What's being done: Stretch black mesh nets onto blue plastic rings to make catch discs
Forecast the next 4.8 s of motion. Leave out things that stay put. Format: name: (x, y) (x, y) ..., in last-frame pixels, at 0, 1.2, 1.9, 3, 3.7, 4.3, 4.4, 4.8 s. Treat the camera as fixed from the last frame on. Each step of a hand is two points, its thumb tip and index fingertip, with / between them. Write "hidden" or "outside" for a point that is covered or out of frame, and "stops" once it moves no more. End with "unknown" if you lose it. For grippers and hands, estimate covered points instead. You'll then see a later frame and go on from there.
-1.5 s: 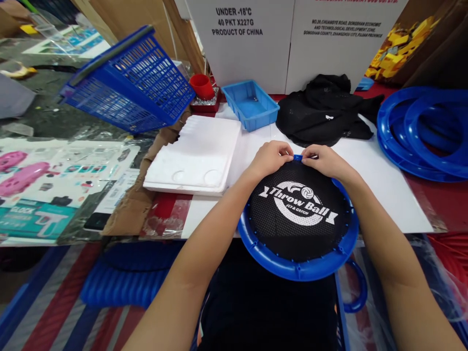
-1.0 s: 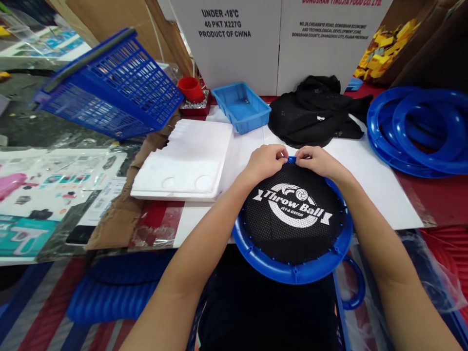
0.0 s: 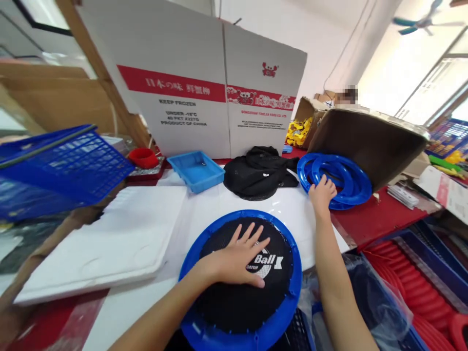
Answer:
blue ring with black Throw Ball mesh: (241, 281) (251, 275) (251, 274) (241, 297) (228, 320) (232, 316) (232, 317) (236, 320)
blue plastic ring: (340, 179) (344, 191) (257, 258) (256, 248) (253, 277) (257, 276) (257, 276) (257, 281)
left hand: (264, 282)/(271, 235) (231, 339)/(228, 311) (228, 329)/(239, 299) (218, 325)/(238, 291) outside/(220, 317) outside/(228, 309) outside/(226, 309) outside/(230, 316)
right hand: (313, 185)/(322, 176) (373, 252)/(363, 222) (316, 341)/(302, 329) (292, 292)/(265, 249) (311, 339)/(278, 335) (315, 337)/(282, 340) (316, 338)/(284, 342) (316, 346)/outside

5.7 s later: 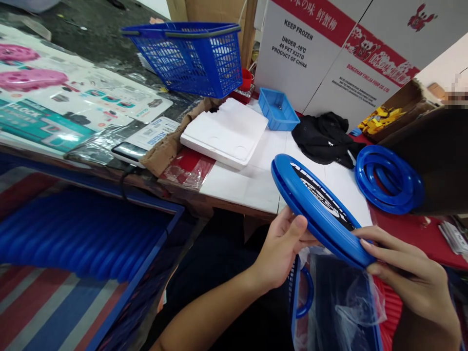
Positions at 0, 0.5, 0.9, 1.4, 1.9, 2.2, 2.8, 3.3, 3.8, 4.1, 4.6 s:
blue ring with black Throw Ball mesh: (322, 213) (323, 215) (327, 215) (330, 217) (304, 210) (297, 214) (293, 211) (290, 211) (285, 211) (287, 213) (268, 225)
blue plastic ring: (325, 209) (326, 211) (330, 211) (332, 214) (306, 209) (297, 214) (293, 211) (290, 211) (285, 211) (287, 213) (267, 226)
left hand: (304, 214)/(315, 206) (310, 217)/(320, 207) (314, 217)/(322, 208) (315, 218)/(321, 212) (292, 224)/(284, 226) (281, 232)/(275, 233) (277, 232)/(269, 221) (272, 235)/(261, 218) (268, 235)/(255, 217) (265, 237)/(252, 217) (254, 237)/(240, 215)
right hand: (367, 263)/(362, 245) (369, 263)/(363, 245) (372, 266)/(366, 249) (370, 274)/(362, 255) (313, 267)/(298, 254) (325, 251)/(334, 240) (319, 250)/(317, 242) (327, 246)/(322, 238) (322, 244)/(319, 238) (334, 239)/(328, 230) (329, 252)/(325, 236)

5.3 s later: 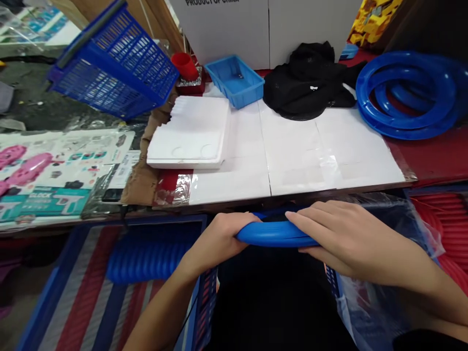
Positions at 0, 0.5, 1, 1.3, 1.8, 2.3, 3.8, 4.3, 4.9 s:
blue ring with black Throw Ball mesh: (282, 230) (277, 233) (285, 229) (299, 231) (300, 232) (290, 235) (291, 240) (283, 239) (289, 237)
blue plastic ring: (282, 239) (277, 242) (285, 237) (298, 241) (300, 242) (289, 248) (291, 248) (282, 248) (289, 246)
left hand: (251, 232)/(263, 226) (248, 233)/(258, 228) (264, 258)/(273, 214) (289, 252)/(297, 222) (291, 252)/(299, 225) (254, 249)/(271, 224) (281, 257)/(285, 235) (257, 261)/(266, 231) (274, 260)/(281, 231)
right hand: (303, 246)/(288, 220) (304, 246)/(290, 223) (320, 235)/(310, 224) (322, 238)/(311, 221) (322, 244)/(313, 230) (321, 253)/(314, 238) (296, 261)/(297, 238) (308, 258)/(303, 231) (300, 259)/(295, 230)

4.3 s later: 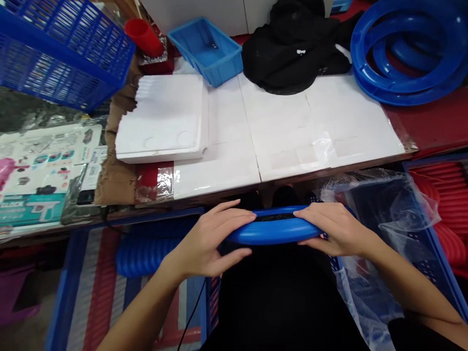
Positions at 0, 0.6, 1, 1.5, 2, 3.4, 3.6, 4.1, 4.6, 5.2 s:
blue ring with black Throw Ball mesh: (274, 226) (281, 224) (277, 227) (277, 225) (276, 223) (277, 218) (286, 214) (288, 222) (277, 224) (259, 224)
blue plastic ring: (274, 235) (281, 232) (278, 235) (277, 234) (276, 230) (278, 225) (287, 220) (289, 230) (278, 231) (259, 232)
left hand: (249, 249)/(256, 220) (266, 247)/(271, 218) (271, 249)/(276, 224) (269, 249)/(275, 221) (259, 243)/(266, 216) (276, 235)/(282, 210) (248, 223)/(251, 209) (253, 234)/(255, 213) (264, 243)/(259, 212) (228, 241)/(231, 216)
right hand: (302, 242)/(295, 216) (294, 244)/(287, 216) (287, 247)/(279, 221) (285, 241)/(279, 221) (293, 240)/(286, 211) (303, 224)/(297, 208) (315, 219)/(316, 204) (319, 234)/(319, 210) (295, 236)/(294, 212) (280, 243)/(285, 219)

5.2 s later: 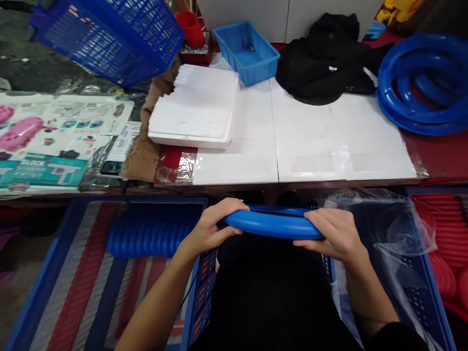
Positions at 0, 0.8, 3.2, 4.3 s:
blue ring with black Throw Ball mesh: (273, 220) (273, 217) (171, 267) (174, 261)
blue plastic ring: (273, 228) (273, 223) (174, 267) (177, 262)
left hand: (241, 233)/(246, 209) (224, 233)/(231, 206) (157, 283)/(152, 273) (166, 271)/(160, 264)
right hand: (293, 242)/(301, 219) (311, 232)/(308, 212) (259, 185)/(247, 176) (259, 187)/(247, 179)

